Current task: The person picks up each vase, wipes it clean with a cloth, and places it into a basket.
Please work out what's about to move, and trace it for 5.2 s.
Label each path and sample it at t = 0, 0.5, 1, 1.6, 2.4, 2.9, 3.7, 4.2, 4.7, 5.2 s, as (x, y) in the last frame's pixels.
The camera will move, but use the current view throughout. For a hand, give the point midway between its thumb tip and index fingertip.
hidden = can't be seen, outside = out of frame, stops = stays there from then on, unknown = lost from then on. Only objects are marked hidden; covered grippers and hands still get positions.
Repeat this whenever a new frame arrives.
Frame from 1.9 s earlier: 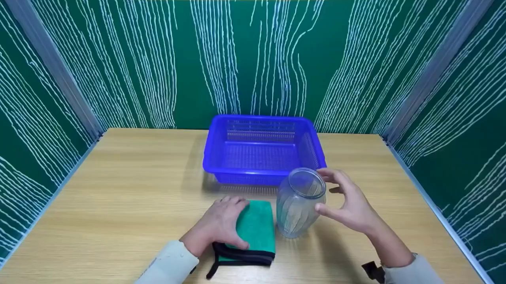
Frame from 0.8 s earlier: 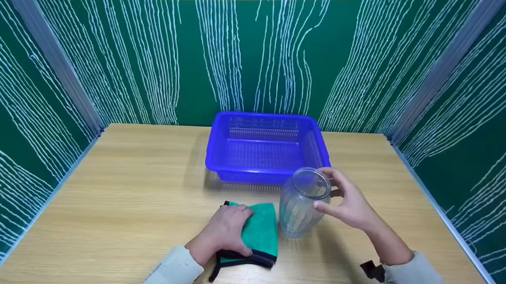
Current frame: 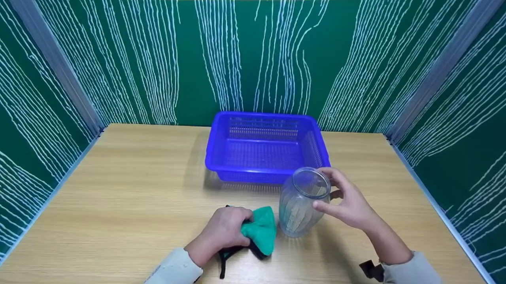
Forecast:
green cloth with black trim: (256, 232) (249, 207) (265, 198) (283, 199) (287, 200) (287, 199) (283, 204) (280, 210) (278, 217) (276, 220)
left hand: (259, 230) (257, 204) (276, 196) (295, 192) (300, 182) (304, 180) (301, 186) (297, 198) (295, 209) (292, 217)

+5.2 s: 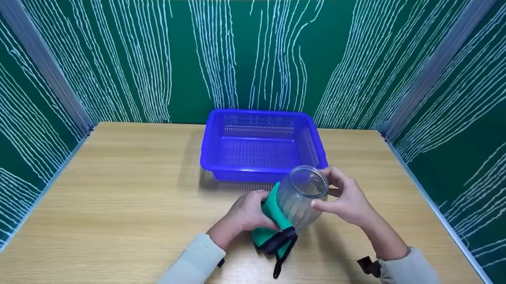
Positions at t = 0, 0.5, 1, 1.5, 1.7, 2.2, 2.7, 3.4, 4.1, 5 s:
green cloth with black trim: (274, 220) (274, 219) (277, 212) (281, 205) (284, 203) (284, 202) (279, 204) (275, 213) (272, 219) (271, 219)
left hand: (289, 217) (291, 212) (293, 199) (297, 188) (302, 185) (303, 184) (298, 190) (294, 199) (292, 207) (289, 212)

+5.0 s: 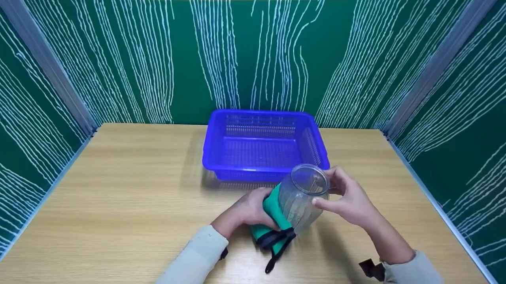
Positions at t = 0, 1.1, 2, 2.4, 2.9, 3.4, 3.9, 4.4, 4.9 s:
green cloth with black trim: (274, 219) (281, 205) (283, 199) (285, 198) (284, 201) (283, 203) (280, 206) (277, 211) (276, 215)
left hand: (291, 211) (297, 189) (304, 180) (308, 179) (305, 182) (303, 184) (300, 189) (298, 197) (296, 201)

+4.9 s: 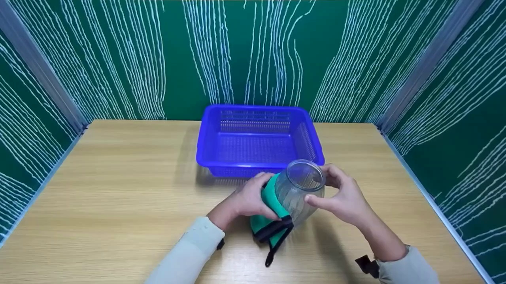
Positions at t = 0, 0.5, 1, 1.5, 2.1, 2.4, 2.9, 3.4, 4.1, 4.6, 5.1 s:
green cloth with black trim: (271, 211) (269, 214) (269, 215) (270, 209) (272, 207) (274, 202) (279, 195) (278, 196) (276, 202) (271, 210) (269, 214)
left hand: (291, 196) (290, 202) (288, 205) (288, 194) (290, 191) (291, 185) (300, 174) (302, 175) (296, 184) (293, 196) (292, 202)

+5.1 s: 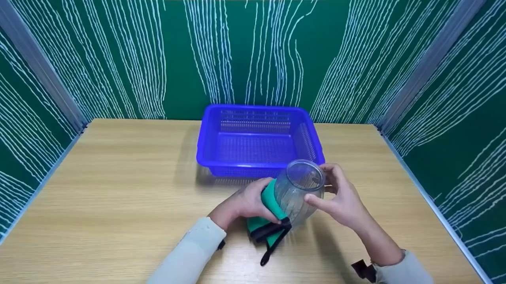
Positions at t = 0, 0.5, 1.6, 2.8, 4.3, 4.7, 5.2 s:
green cloth with black trim: (270, 214) (269, 215) (269, 208) (271, 207) (279, 199) (277, 201) (274, 207)
left hand: (292, 202) (290, 205) (291, 189) (291, 188) (297, 177) (296, 182) (292, 192)

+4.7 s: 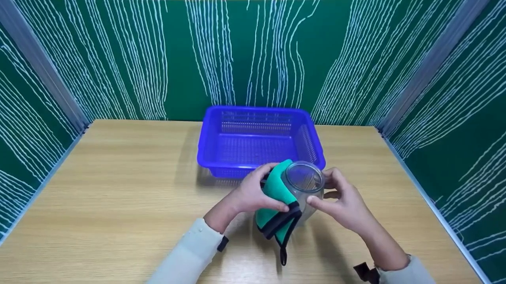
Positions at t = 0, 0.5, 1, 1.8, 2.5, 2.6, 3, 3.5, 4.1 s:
green cloth with black trim: (277, 203) (274, 209) (271, 214) (270, 213) (275, 207) (276, 205) (279, 198) (279, 200) (275, 204)
left hand: (296, 184) (293, 194) (290, 201) (290, 198) (292, 190) (293, 188) (297, 177) (299, 179) (296, 188)

